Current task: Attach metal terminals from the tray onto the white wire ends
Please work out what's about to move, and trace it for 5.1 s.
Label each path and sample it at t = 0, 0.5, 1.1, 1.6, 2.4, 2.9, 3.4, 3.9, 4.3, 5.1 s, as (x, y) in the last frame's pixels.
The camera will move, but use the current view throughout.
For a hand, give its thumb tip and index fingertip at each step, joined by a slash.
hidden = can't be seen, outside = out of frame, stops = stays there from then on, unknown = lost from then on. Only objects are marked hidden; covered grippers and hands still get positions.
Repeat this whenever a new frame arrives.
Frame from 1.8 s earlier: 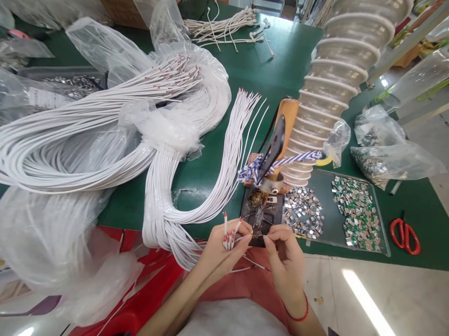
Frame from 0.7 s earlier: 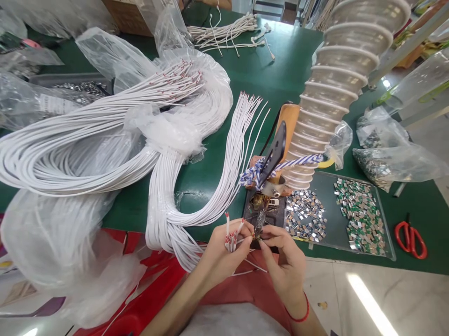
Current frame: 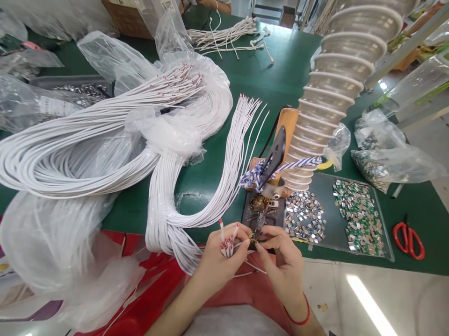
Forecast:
bunch of white wires with red tips: (227, 247) (229, 247) (229, 243) (227, 243) (225, 262) (234, 277) (228, 271) (232, 263) (228, 264) (233, 270)
small metal terminal: (255, 242) (257, 242) (257, 240) (256, 239) (255, 252) (265, 273) (271, 279) hidden hidden hidden
left hand: (246, 239)/(247, 252) (248, 241)/(247, 253) (251, 239)/(247, 250) (250, 238)/(247, 251) (246, 255)/(243, 271) (261, 267)/(257, 286) (252, 261)/(260, 274) (251, 257)/(255, 280) (249, 258)/(249, 283) (257, 262)/(252, 287)
right hand: (258, 244)/(258, 252) (271, 246)/(267, 243) (262, 243)/(259, 251) (260, 245)/(258, 250) (271, 253)/(271, 262) (265, 267)/(261, 268) (275, 274)/(270, 272) (274, 269)/(268, 275) (248, 289)/(247, 291) (252, 292)/(251, 301)

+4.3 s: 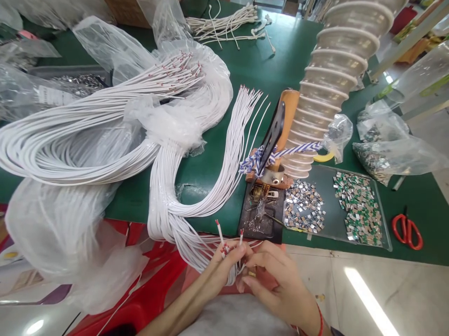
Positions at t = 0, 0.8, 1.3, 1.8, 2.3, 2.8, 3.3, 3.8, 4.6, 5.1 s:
bunch of white wires with red tips: (227, 251) (232, 257) (216, 259) (205, 260) (214, 254) (215, 254) (231, 268) (233, 264) (234, 267) (230, 260)
left hand: (248, 245)/(248, 269) (255, 248)/(251, 273) (238, 247)/(233, 272) (225, 245)/(223, 272) (230, 242)/(230, 269) (230, 241)/(233, 266) (255, 260)/(252, 287) (250, 259)/(247, 284) (257, 270)/(252, 285) (257, 250)/(265, 257)
right hand: (247, 274)/(246, 276) (251, 276)/(250, 285) (249, 276)/(250, 282) (226, 268)/(229, 266) (237, 261)/(229, 269) (240, 262)/(230, 264) (282, 277)/(273, 276) (274, 261)/(269, 267) (266, 257)/(261, 265) (264, 250)/(260, 260)

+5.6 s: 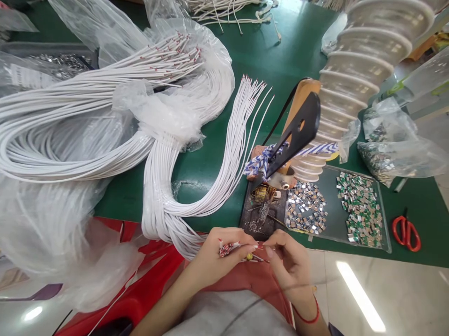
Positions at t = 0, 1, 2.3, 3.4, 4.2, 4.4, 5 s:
right hand: (267, 247)/(263, 252) (270, 243)/(267, 243) (264, 241)/(260, 246) (288, 257)/(285, 239) (294, 253)/(290, 237) (303, 224)/(302, 218) (301, 208)/(301, 212)

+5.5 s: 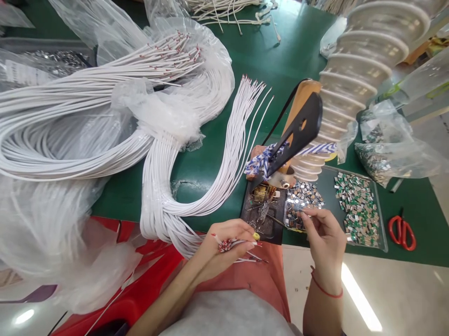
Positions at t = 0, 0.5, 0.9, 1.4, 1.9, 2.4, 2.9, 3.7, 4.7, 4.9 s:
small metal terminal: (300, 214) (305, 217) (299, 219) (259, 237) (261, 237) (261, 233) (258, 232) stops
left hand: (256, 243)/(259, 247) (257, 243)/(259, 247) (258, 244)/(259, 247) (253, 236)/(254, 245) (250, 235)/(252, 245) (247, 233)/(252, 242) (248, 229)/(253, 239) (245, 231)/(251, 240) (247, 231)/(253, 240) (248, 233)/(253, 244)
right hand: (304, 215)/(305, 215) (309, 216)/(310, 218) (301, 222)/(301, 222) (261, 239)/(258, 240) (263, 236)/(261, 237) (274, 234)/(273, 242) (264, 231)/(265, 242) (265, 234)/(267, 244) (261, 234)/(262, 242) (262, 234)/(263, 242)

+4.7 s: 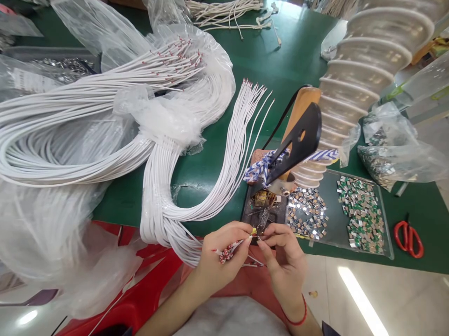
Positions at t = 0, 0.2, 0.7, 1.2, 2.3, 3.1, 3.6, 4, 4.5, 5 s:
bunch of white wires with red tips: (227, 255) (227, 256) (227, 255) (228, 254) (224, 244) (224, 242) (223, 241) (225, 244) (228, 263) (207, 258)
small metal terminal: (257, 238) (258, 239) (258, 238) (259, 241) (256, 238) (257, 238) (257, 240) (257, 243) (263, 257) (299, 276)
left hand: (247, 237)/(253, 247) (248, 239)/(253, 251) (247, 237)/(254, 248) (247, 237)/(254, 249) (248, 233)/(251, 244) (248, 235)/(248, 245) (248, 233)/(248, 242) (247, 237)/(248, 248) (257, 252)/(262, 269) (233, 245)/(245, 252)
right hand: (262, 240)/(263, 249) (263, 240)/(263, 249) (263, 240)/(263, 249) (264, 245)/(265, 254) (262, 237)/(261, 248) (262, 238)/(264, 250) (262, 239)/(264, 250) (262, 243)/(265, 254) (267, 254)/(263, 259) (314, 272)/(308, 280)

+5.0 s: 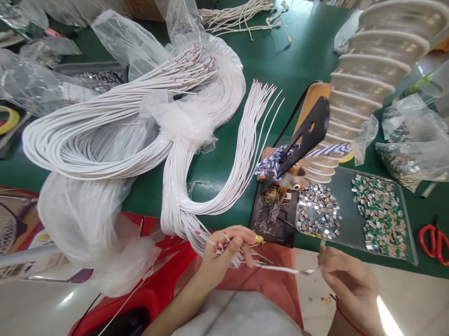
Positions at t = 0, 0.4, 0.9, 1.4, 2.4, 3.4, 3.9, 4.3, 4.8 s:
bunch of white wires with red tips: (220, 247) (229, 253) (215, 255) (205, 248) (234, 251) (248, 271) (229, 242) (239, 256) (235, 251)
left hand: (244, 237)/(256, 245) (252, 244)/(265, 255) (239, 246)/(248, 267) (225, 242)/(234, 268) (257, 242)/(265, 259) (280, 293)/(269, 301) (250, 236)/(262, 243) (264, 252)/(269, 271) (269, 247)/(268, 261)
right hand: (325, 269)/(320, 276) (286, 270)/(284, 276) (243, 261)/(240, 280) (274, 242)/(270, 246) (281, 280)/(287, 293) (271, 267)/(267, 263) (278, 278)/(271, 282) (274, 257)/(268, 263) (271, 252)/(265, 262)

